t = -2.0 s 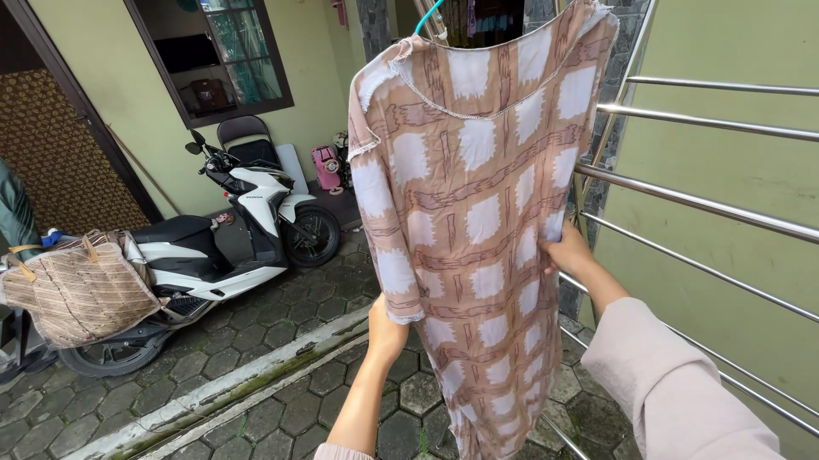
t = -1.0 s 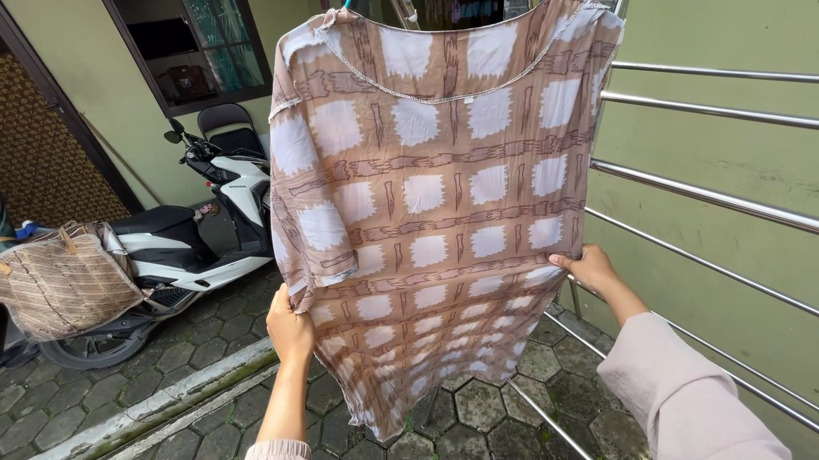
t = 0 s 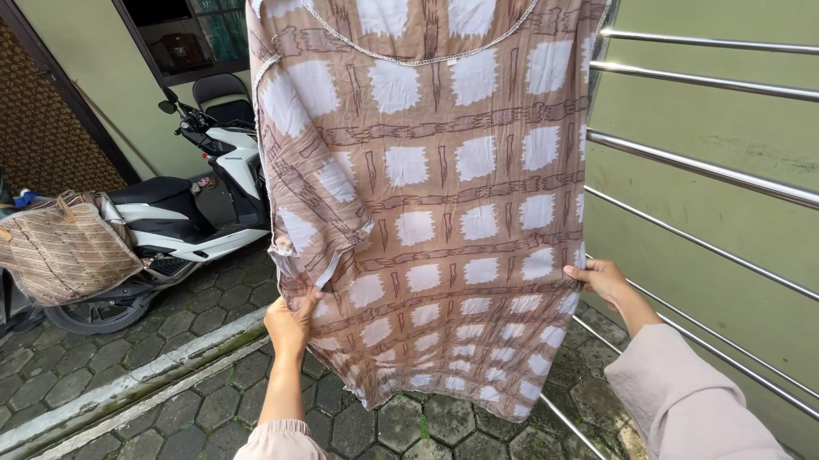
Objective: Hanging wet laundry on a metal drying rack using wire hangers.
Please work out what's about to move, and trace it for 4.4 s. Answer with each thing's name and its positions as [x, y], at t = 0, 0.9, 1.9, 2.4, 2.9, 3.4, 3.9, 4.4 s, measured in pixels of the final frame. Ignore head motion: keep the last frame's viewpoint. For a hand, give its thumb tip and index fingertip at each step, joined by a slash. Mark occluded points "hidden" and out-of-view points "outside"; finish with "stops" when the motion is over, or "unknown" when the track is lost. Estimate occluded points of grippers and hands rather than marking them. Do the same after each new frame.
brown and white checked dress: [433, 192] [451, 229] [481, 300] [481, 320] [492, 371] [511, 439] [493, 366] [493, 366]
left hand: [319, 293]/[309, 303] [337, 425]/[336, 423] outside outside outside outside outside outside
right hand: [564, 270]/[567, 263] [576, 357]/[591, 341] outside/[647, 457] outside outside outside outside outside

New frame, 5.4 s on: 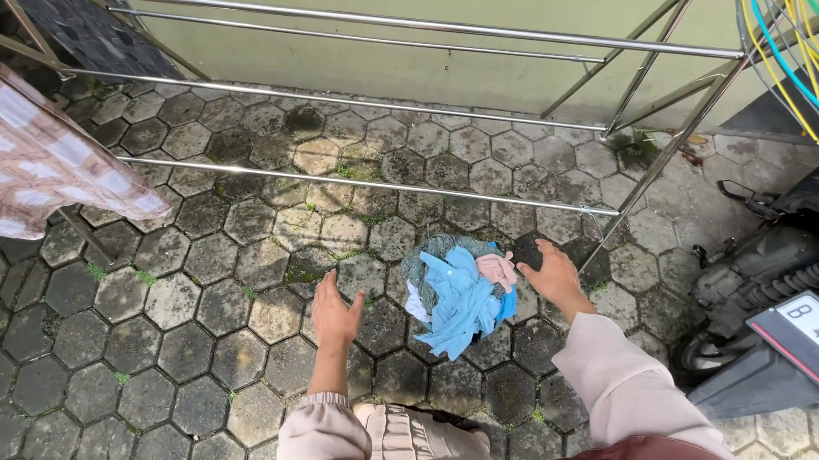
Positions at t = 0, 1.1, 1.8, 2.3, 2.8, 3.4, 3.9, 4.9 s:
light blue button-up shirt: [458, 300] [462, 292] [458, 296] [460, 291] [470, 270] [488, 210] [509, 183] [461, 144]
left hand: [363, 290]/[334, 270] [460, 330]/[448, 305] [470, 324]/[454, 308] [457, 294]/[449, 296] [462, 268]/[439, 269] [530, 195]/[459, 191] [528, 122]/[488, 92] outside
right hand: [521, 264]/[538, 241] [471, 306]/[496, 284] [473, 308]/[480, 300] [481, 305]/[498, 302] [495, 287]/[511, 281] [533, 241]/[533, 211] [572, 158]/[566, 148] [606, 67]/[604, 62]

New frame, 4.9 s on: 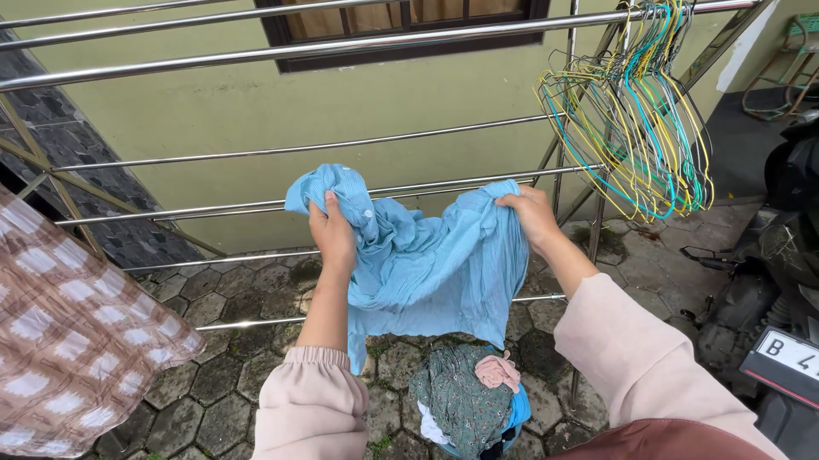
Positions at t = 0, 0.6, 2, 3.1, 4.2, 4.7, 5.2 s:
light blue button-up shirt: [422, 262] [432, 261] [425, 273] [461, 286] [446, 281] [434, 276] [405, 297]
left hand: [329, 192]/[319, 185] [365, 161]/[354, 151] [336, 181]/[331, 181] [352, 249]/[322, 236] [374, 172]/[381, 171] [382, 201]/[346, 185] [358, 182]/[362, 199]
right hand: [498, 199]/[497, 196] [461, 231]/[468, 194] [472, 190]/[473, 200] [499, 133]/[493, 141] [463, 213]/[473, 206] [513, 166]/[499, 143] [537, 154]/[552, 146]

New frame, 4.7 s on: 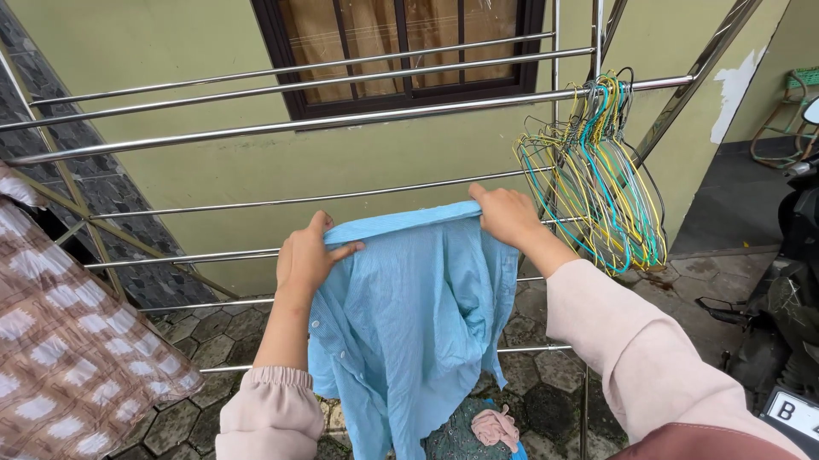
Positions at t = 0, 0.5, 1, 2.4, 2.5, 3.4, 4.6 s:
light blue button-up shirt: [409, 319] [386, 340] [377, 325] [377, 333] [375, 335] [377, 339] [396, 320]
gray wire hanger: hidden hidden [577, 172] [516, 219] [510, 225] [451, 251] [424, 241]
left hand: [360, 249]/[328, 234] [345, 230]/[348, 246] [352, 228]/[354, 246] [341, 233]/[345, 252] [338, 233]/[341, 254] [338, 226]/[339, 252] [395, 208]/[403, 231]
right hand: [486, 217]/[474, 196] [508, 205]/[523, 198] [578, 127]/[580, 129] [544, 130]/[532, 140] [534, 135]/[523, 144] [450, 181]/[446, 190] [437, 160]/[430, 168]

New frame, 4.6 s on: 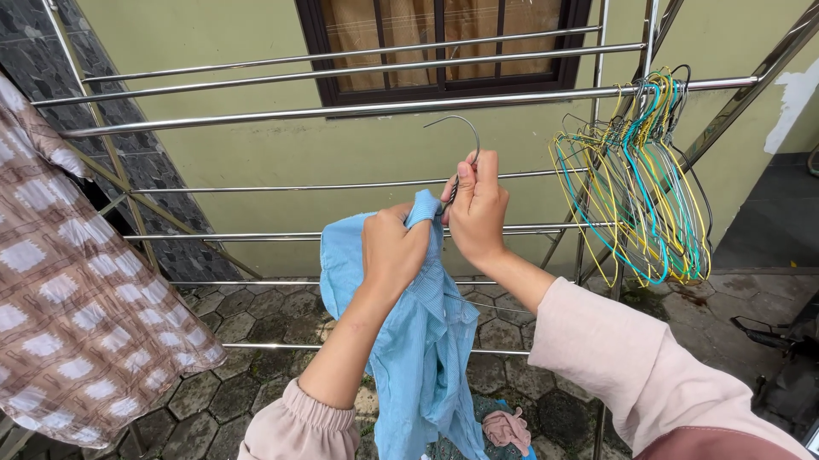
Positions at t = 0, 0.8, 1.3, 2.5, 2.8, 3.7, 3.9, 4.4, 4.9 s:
light blue button-up shirt: [412, 332] [404, 328] [399, 333] [390, 333] [389, 338] [402, 328] [410, 324] [421, 320] [421, 317]
gray wire hanger: [448, 249] [450, 246] [448, 249] [432, 239] [431, 242] [398, 245] [394, 244] stops
left hand: [419, 212]/[426, 237] [420, 207]/[419, 217] [421, 211]/[409, 231] [396, 200]/[385, 219] [394, 204]/[382, 224] [363, 207]/[355, 231] [360, 209]/[351, 236] [363, 212]/[350, 237] [357, 210]/[344, 237]
right hand: [469, 163]/[460, 171] [478, 163]/[467, 169] [474, 167]/[466, 171] [472, 331]/[458, 310] [448, 352]/[443, 327] [511, 246]/[503, 230] [525, 238]/[510, 219] [540, 198]/[533, 204] [539, 174]/[532, 176]

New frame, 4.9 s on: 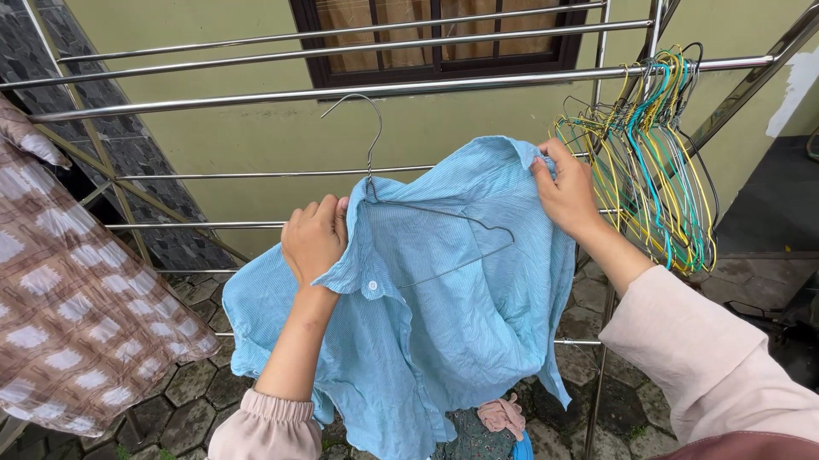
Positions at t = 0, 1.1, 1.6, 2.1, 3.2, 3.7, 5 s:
light blue button-up shirt: [416, 307] [400, 323] [406, 326] [419, 335] [424, 342] [429, 320] [462, 305]
gray wire hanger: [381, 230] [372, 223] [386, 229] [399, 232] [412, 241] [430, 220] [459, 200]
left hand: [348, 197]/[336, 225] [340, 207]/[335, 235] [356, 209]/[352, 233] [367, 224]/[366, 244] [364, 225]/[367, 255] [363, 228]/[361, 248] [434, 205]/[432, 220]
right hand: [538, 159]/[531, 160] [400, 286]/[396, 269] [407, 233]/[415, 209] [420, 188]/[418, 190] [410, 197]/[412, 216] [435, 178]/[433, 192] [461, 154]/[458, 171]

